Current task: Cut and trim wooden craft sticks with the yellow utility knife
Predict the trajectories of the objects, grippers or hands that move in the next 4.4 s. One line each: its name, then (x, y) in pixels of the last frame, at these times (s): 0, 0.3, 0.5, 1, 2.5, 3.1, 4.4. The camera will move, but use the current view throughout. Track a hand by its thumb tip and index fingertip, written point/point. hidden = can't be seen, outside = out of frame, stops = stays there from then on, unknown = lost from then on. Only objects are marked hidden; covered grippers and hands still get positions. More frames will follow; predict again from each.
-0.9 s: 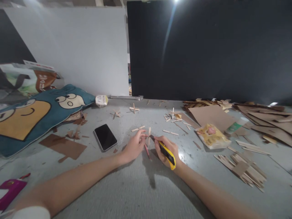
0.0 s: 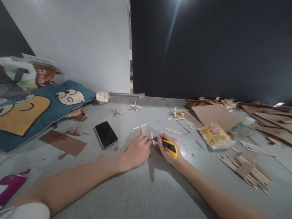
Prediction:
yellow utility knife: (168, 146) (164, 141) (161, 137) (161, 135) (165, 143) (168, 142) (169, 145)
wooden craft stick: (152, 138) (152, 138) (152, 138) (156, 142) (157, 155) (154, 154) (154, 152)
left hand: (149, 147)/(153, 148) (149, 147)/(153, 150) (149, 147)/(153, 149) (148, 145)/(153, 149) (154, 146)/(156, 147) (137, 130)/(139, 130) (138, 132)/(142, 127)
right hand: (158, 137)/(159, 144) (155, 136)/(159, 142) (154, 134)/(157, 139) (155, 136)/(159, 139) (159, 134)/(163, 148) (162, 130)/(169, 145) (163, 130)/(166, 148)

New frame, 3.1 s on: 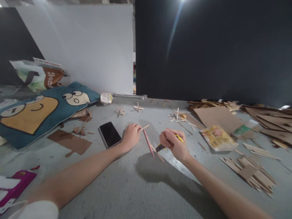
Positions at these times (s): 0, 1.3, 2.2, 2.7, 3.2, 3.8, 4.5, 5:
yellow utility knife: (171, 142) (172, 145) (176, 141) (177, 139) (184, 139) (175, 140) (165, 147) (164, 148)
wooden craft stick: (157, 153) (157, 152) (161, 150) (163, 149) (164, 144) (157, 136) (150, 130) (149, 129)
pink pencil: (149, 144) (149, 144) (149, 144) (149, 144) (149, 144) (152, 146) (156, 143) (156, 143)
left hand: (140, 130)/(141, 131) (141, 132)/(145, 127) (148, 135)/(150, 137) (147, 134)/(149, 136) (147, 134)/(149, 136) (147, 133)/(150, 131) (155, 137)/(154, 130) (153, 137)/(152, 129)
right hand: (165, 130)/(172, 145) (166, 131)/(168, 148) (169, 130)/(174, 145) (168, 129)/(175, 145) (171, 129)/(178, 145) (174, 137)/(173, 139) (159, 146)/(155, 139) (159, 142)/(154, 135)

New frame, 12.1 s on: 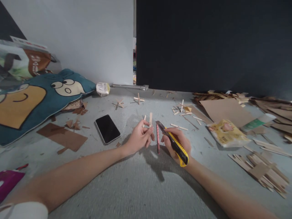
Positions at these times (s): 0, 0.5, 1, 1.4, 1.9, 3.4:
yellow utility knife: (175, 145) (176, 137) (168, 145) (174, 146) (170, 147) (167, 147)
wooden craft stick: (151, 120) (153, 131) (151, 125) (148, 123) stops
left hand: (156, 127)/(150, 127) (159, 131)/(157, 136) (157, 128)/(153, 132) (156, 129)/(150, 126) stops
right hand: (164, 137)/(165, 132) (166, 129)/(165, 126) (160, 137)/(157, 135) (163, 136)/(163, 131) (161, 139)/(156, 130) (160, 140)/(154, 130)

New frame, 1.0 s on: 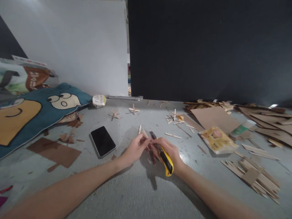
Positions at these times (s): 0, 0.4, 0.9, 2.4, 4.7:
yellow utility knife: (164, 156) (169, 156) (165, 157) (163, 158) (160, 163)
left hand: (152, 139)/(149, 143) (151, 139)/(146, 137) (151, 140)/(146, 137) (150, 140)/(147, 136) (150, 143)/(150, 141)
right hand: (155, 148)/(152, 146) (158, 147)/(159, 142) (156, 150)/(151, 141) (156, 151)/(149, 141) (149, 155)/(146, 153)

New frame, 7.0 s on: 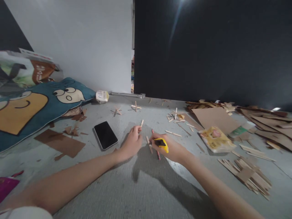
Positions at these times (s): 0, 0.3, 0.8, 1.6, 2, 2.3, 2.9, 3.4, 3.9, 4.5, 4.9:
yellow utility knife: (160, 144) (159, 147) (165, 155) (166, 156) (165, 157) (164, 159) (163, 159) (162, 157) (162, 157) (162, 159) (155, 163)
wooden craft stick: (149, 144) (150, 145) (146, 133) stops
left hand: (139, 136)/(142, 130) (140, 136)/(142, 130) (148, 138)/(151, 135) (151, 140)/(152, 134) (152, 142)/(152, 135) (150, 144)/(151, 137) (150, 144)/(152, 137) (151, 140)/(152, 135) (152, 143)/(152, 134) (148, 140)/(152, 135) (146, 144)/(150, 135)
right hand: (153, 144)/(153, 148) (151, 145)/(152, 148) (154, 144)/(149, 141) (156, 144)/(148, 140) (154, 144)/(147, 142) (154, 146)/(146, 143) (153, 145)/(145, 144) (153, 145)/(147, 143) (153, 146)/(146, 142) (153, 146)/(147, 145) (145, 155)/(143, 148)

